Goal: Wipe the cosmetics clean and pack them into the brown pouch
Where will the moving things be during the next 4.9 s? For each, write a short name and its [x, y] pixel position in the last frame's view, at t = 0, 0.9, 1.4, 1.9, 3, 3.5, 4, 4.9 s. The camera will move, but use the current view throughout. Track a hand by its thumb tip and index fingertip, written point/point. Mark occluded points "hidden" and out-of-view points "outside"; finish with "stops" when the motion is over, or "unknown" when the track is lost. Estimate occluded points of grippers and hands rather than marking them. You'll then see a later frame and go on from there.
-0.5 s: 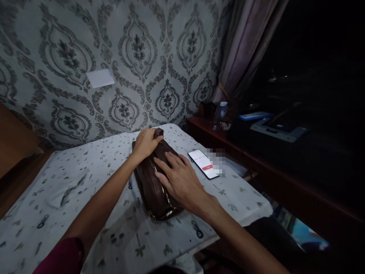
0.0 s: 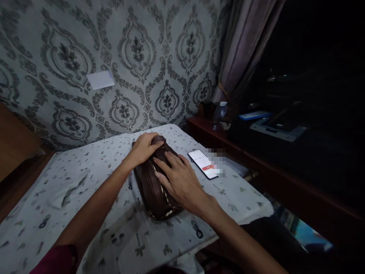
left hand: [162, 141]/[160, 145] [147, 147]/[141, 152] [164, 143]/[160, 143] [166, 142]/[163, 145] [149, 151]/[145, 153] [151, 154]/[150, 155] [161, 151]/[160, 148] [170, 150]/[164, 153]
right hand: [156, 171]/[154, 159] [154, 177]/[152, 163] [156, 181]/[154, 165] [156, 183]/[155, 166] [158, 184]/[153, 169] [158, 184]/[153, 169] [160, 189]/[157, 171] [161, 191]/[158, 171]

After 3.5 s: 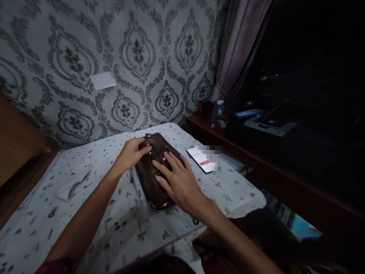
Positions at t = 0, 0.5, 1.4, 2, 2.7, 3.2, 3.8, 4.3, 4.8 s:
left hand: [151, 148]/[151, 149] [160, 146]/[160, 144] [169, 145]/[163, 147] [153, 147]/[146, 151] [154, 149]/[151, 153] [169, 146]/[165, 145] [171, 145]/[166, 147] [165, 147]/[161, 149] [152, 149]/[150, 151]
right hand: [158, 175]/[154, 162] [159, 179]/[157, 163] [160, 181]/[158, 164] [161, 181]/[159, 164] [161, 181]/[158, 165] [161, 185]/[159, 167] [163, 186]/[160, 168] [163, 187]/[162, 165] [163, 186]/[156, 169]

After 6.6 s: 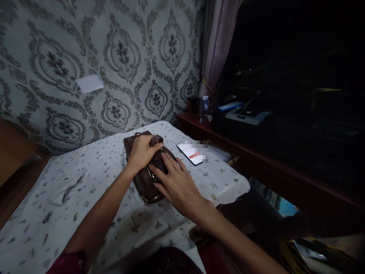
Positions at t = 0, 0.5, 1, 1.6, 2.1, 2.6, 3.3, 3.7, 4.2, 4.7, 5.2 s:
left hand: [163, 143]/[158, 148] [164, 145]/[156, 151] [145, 148]/[138, 154] [144, 153]/[142, 158] [163, 151]/[159, 153] [164, 149]/[160, 153] [150, 155]/[147, 156] [147, 155]/[142, 157] [149, 161]/[144, 163] [165, 153]/[162, 154] [166, 150]/[160, 155]
right hand: [155, 182]/[150, 166] [155, 181]/[150, 165] [154, 181]/[146, 164] [154, 182]/[146, 166] [154, 183]/[148, 167] [156, 186]/[149, 168] [155, 189]/[147, 170] [155, 188]/[146, 171] [155, 189]/[146, 171] [158, 190]/[150, 171] [159, 190]/[152, 172]

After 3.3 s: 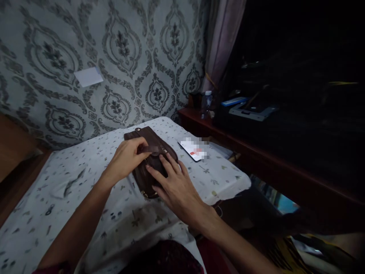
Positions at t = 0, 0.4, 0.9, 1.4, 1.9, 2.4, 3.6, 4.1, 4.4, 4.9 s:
left hand: [150, 151]/[147, 152] [147, 151]/[142, 153] [150, 156]/[144, 159] [166, 149]/[162, 150] [167, 145]/[161, 150] [168, 151]/[166, 154] [151, 157]/[147, 160] [169, 151]/[167, 152] [168, 148]/[166, 153] [170, 153]/[168, 156]
right hand: [155, 184]/[147, 166] [155, 184]/[146, 167] [155, 184]/[147, 166] [158, 186]/[151, 167] [159, 185]/[152, 168] [159, 185]/[152, 167] [158, 187]/[150, 169] [162, 189]/[156, 173] unknown

